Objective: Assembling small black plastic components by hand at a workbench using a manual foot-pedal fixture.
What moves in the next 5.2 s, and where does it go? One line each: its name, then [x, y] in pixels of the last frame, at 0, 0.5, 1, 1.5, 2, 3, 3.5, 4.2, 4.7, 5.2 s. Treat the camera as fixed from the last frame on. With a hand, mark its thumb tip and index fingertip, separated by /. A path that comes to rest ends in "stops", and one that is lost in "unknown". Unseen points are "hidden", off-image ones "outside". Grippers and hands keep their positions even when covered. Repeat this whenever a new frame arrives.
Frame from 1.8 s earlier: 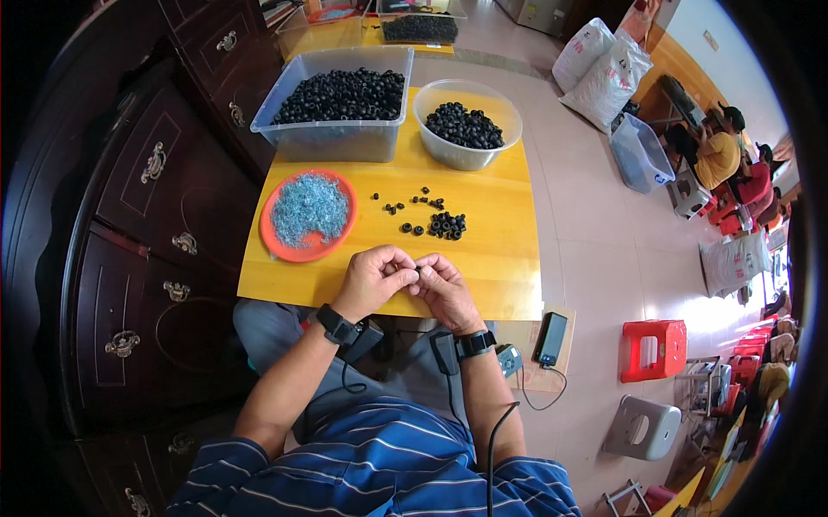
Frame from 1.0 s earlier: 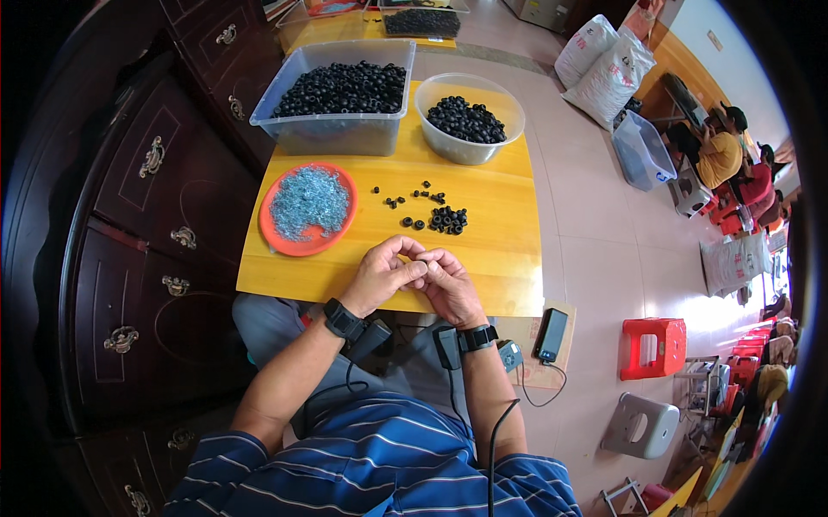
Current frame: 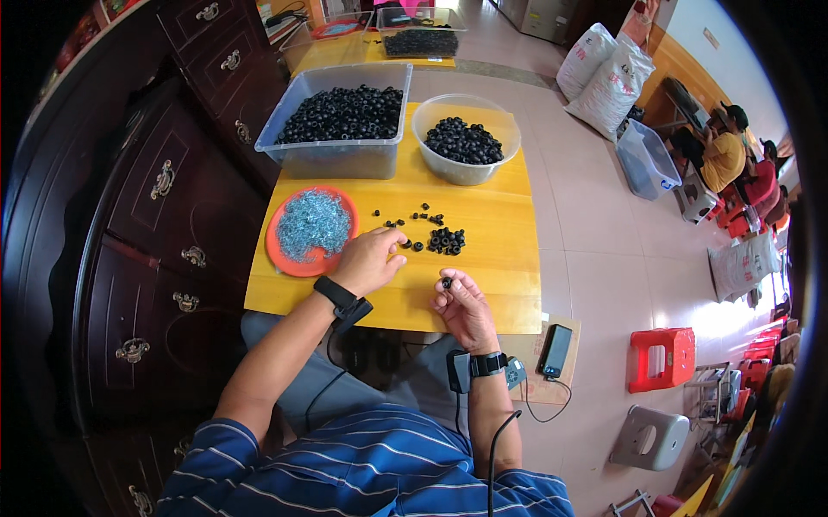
black plastic ring: [446, 282] [447, 284] [445, 284] [416, 295] stops
left hand: [402, 256]/[402, 241] [429, 257]/[427, 253] [419, 265]/[418, 262] [405, 292]/[405, 287] [406, 299]/[407, 292] stops
right hand: [458, 281]/[447, 271] [460, 283]/[447, 275] [456, 284]/[445, 275] [426, 296]/[417, 286] [429, 297]/[419, 290] [425, 290]/[418, 283] [424, 292]/[418, 283] [424, 292]/[418, 283] [426, 293]/[419, 285] [431, 291]/[419, 284]

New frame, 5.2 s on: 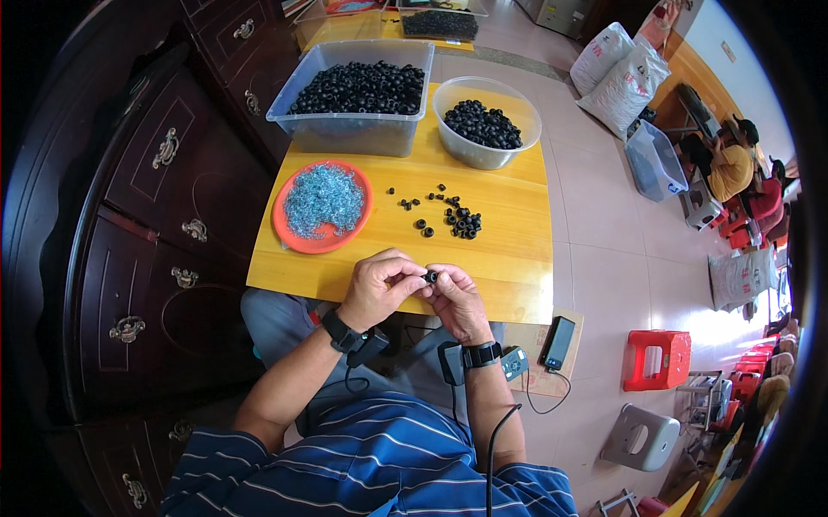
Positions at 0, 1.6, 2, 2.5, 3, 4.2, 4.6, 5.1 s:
black plastic ring: [431, 277] [425, 294] [427, 294] [430, 294] [425, 291] hidden hidden hidden
left hand: [419, 281]/[421, 274] [420, 305]/[430, 287] [426, 298]/[429, 286] [427, 300]/[431, 286] [423, 298]/[427, 284] [392, 287]/[393, 281] [387, 287]/[388, 284] [378, 281]/[379, 279]
right hand: [445, 275]/[433, 267] [435, 284]/[440, 284] [438, 286]/[441, 286] [440, 289]/[442, 287] [433, 293]/[438, 288] [479, 306]/[472, 298] [535, 269]/[525, 266] [530, 304]/[519, 294]

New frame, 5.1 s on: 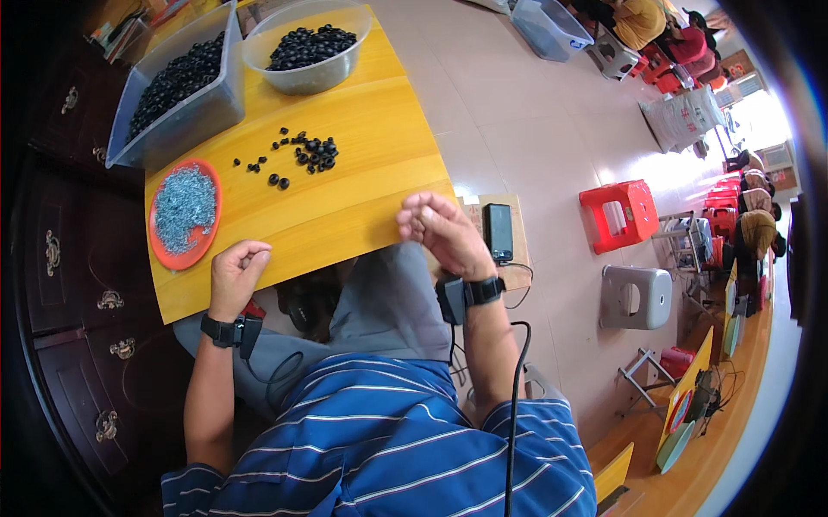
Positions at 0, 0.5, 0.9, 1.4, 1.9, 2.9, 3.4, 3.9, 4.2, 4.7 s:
left hand: [266, 256]/[267, 253] [264, 251]/[265, 249] [266, 253]/[265, 250] [281, 251]/[280, 247] [272, 248]/[272, 246] [269, 249]/[267, 248] [270, 246]/[271, 247] [274, 193]/[269, 182] [294, 204]/[289, 190] [306, 283]/[309, 257]
right hand: [426, 208]/[410, 202] [455, 246]/[438, 246] [254, 252]/[253, 255] [293, 218]/[290, 214] [572, 458]/[546, 463] [319, 177]/[324, 170] [320, 178]/[322, 168] [322, 180]/[325, 173] [336, 185]/[338, 177] [312, 270]/[317, 254]

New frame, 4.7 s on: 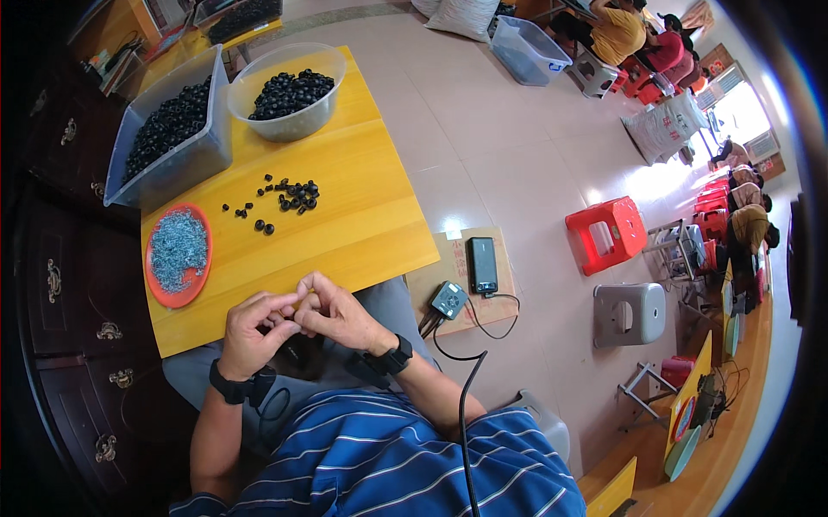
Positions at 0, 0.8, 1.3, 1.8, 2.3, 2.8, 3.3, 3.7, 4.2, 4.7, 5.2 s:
brown cardboard box: [459, 275] [460, 273] [474, 285] [483, 348] [488, 379] [498, 366] stops
black power bank: [483, 265] [491, 253] [490, 273] [511, 342] [514, 373] hidden hidden hidden hidden hidden hidden
small grey electronic box with cables: [448, 300] [449, 303] [454, 321] [479, 387] hidden hidden hidden hidden hidden hidden hidden
left hand: [293, 325]/[295, 302] [282, 353]/[278, 348] [275, 356]/[268, 354] [282, 364]/[278, 356] [278, 371]/[272, 362] [266, 384]/[262, 375] [248, 382]/[246, 372] [249, 371]/[247, 359] [245, 367]/[244, 359] [254, 347]/[247, 341] [254, 304]/[246, 300]
right hand: [298, 313]/[303, 298] [454, 238]/[459, 234] [427, 252]/[428, 244] [440, 344]/[452, 316] [445, 363]/[449, 354] [516, 483]/[497, 476] [591, 497]/[567, 504] [632, 481]/[610, 493] [433, 322]/[408, 336] [258, 311]/[259, 311] [249, 300]/[252, 296]

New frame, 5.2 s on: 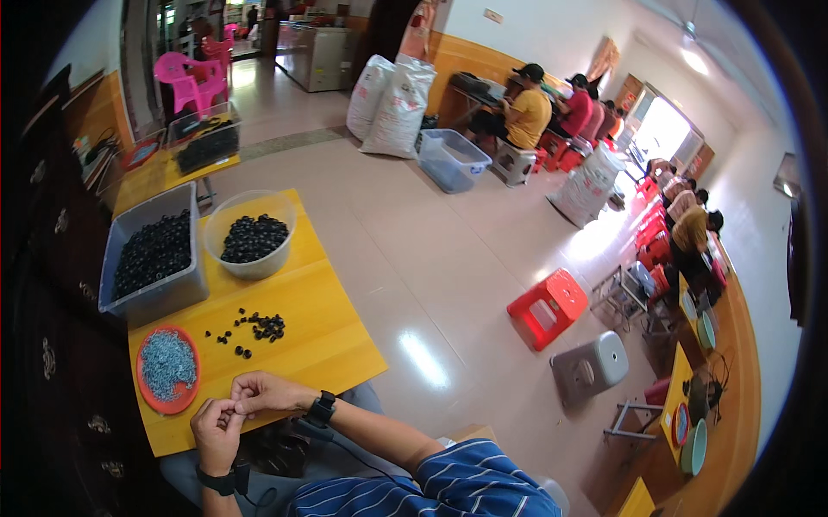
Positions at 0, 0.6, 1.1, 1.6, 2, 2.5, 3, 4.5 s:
small black plastic insert: hidden hidden hidden hidden hidden [244, 358] [238, 396] hidden
left hand: [241, 412]/[235, 409] [249, 408]/[244, 398] [245, 369]/[240, 358] [255, 333]/[253, 326] [252, 331]/[250, 324] [241, 360]/[235, 361] [240, 403]/[238, 398] [223, 375]/[221, 375]
right hand: [237, 408]/[239, 406] [270, 358]/[263, 361] [302, 338]/[292, 341] [275, 327]/[265, 329] [267, 329]/[259, 335] [272, 331]/[263, 335] [286, 332]/[276, 333] [274, 354]/[273, 351]

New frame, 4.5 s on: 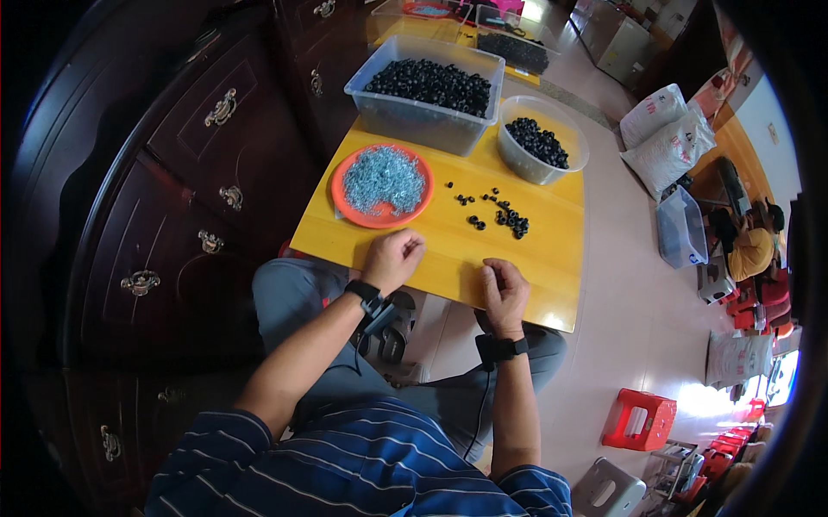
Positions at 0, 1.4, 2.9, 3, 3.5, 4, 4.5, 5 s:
left hand: [421, 246]/[418, 244] [423, 342]/[421, 347] [408, 382]/[399, 380] [406, 386]/[398, 384] [442, 362]/[433, 361] [433, 330]/[423, 325] [261, 343]/[263, 343] [289, 349]/[273, 332]
right hand: [489, 269]/[490, 265] [491, 284]/[494, 278] [497, 270]/[496, 268] [499, 274]/[499, 272] [513, 281]/[509, 280] [529, 259]/[521, 255] stops

